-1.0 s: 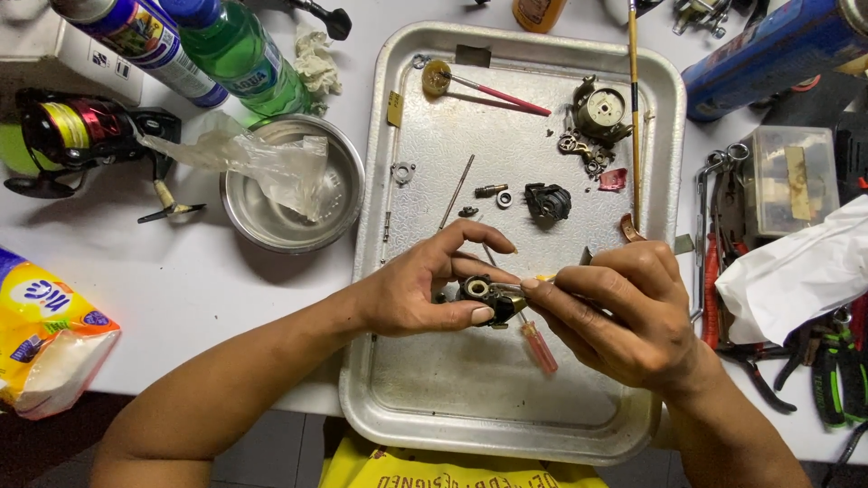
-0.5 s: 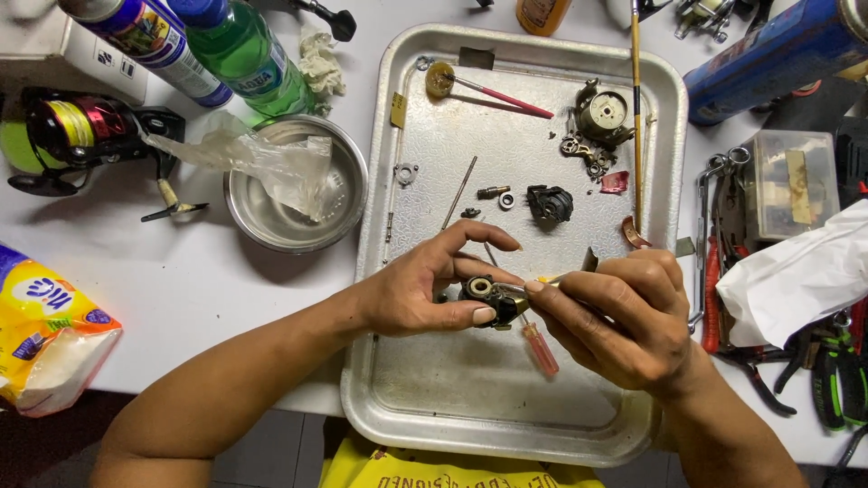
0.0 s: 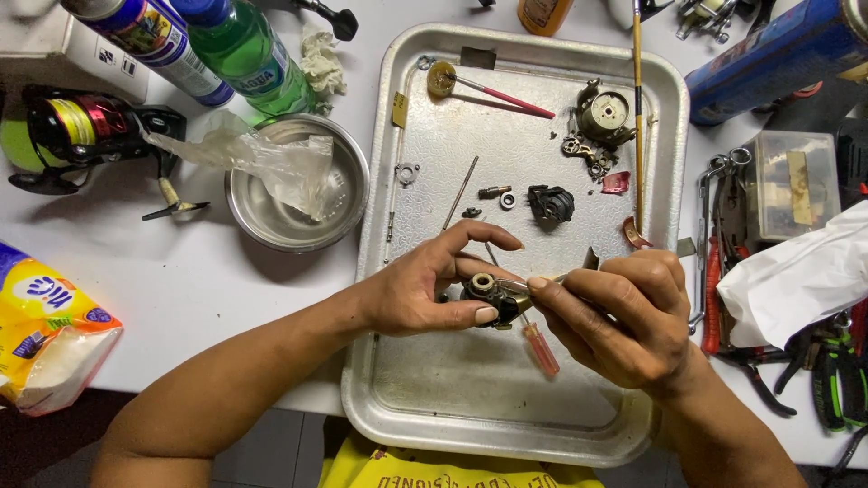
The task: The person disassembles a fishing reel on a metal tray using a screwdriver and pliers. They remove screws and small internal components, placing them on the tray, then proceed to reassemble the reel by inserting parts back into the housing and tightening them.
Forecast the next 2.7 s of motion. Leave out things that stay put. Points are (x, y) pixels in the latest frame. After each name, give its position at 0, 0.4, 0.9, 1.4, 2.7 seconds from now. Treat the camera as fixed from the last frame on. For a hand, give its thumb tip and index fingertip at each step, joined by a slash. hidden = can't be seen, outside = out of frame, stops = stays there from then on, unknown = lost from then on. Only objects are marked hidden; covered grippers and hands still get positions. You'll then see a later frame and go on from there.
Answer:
fishing reel housing with metal foot: (490, 300) (489, 298) (453, 270) (434, 233) (487, 269)
metal tweezers: (519, 286) (526, 280) (603, 235) (538, 233) (610, 206)
small brass pinion gear: (483, 282) (498, 269) (566, 217) hidden hidden
left hand: (491, 316)/(514, 250) (492, 314)/(517, 250) (460, 258)/(479, 205) (419, 209)/(425, 159) (486, 292)/(491, 229)
right hand: (541, 299)/(540, 281) (542, 292)/(544, 274) (617, 238)/(624, 231) (550, 230)/(546, 228) (602, 208)/(607, 191)

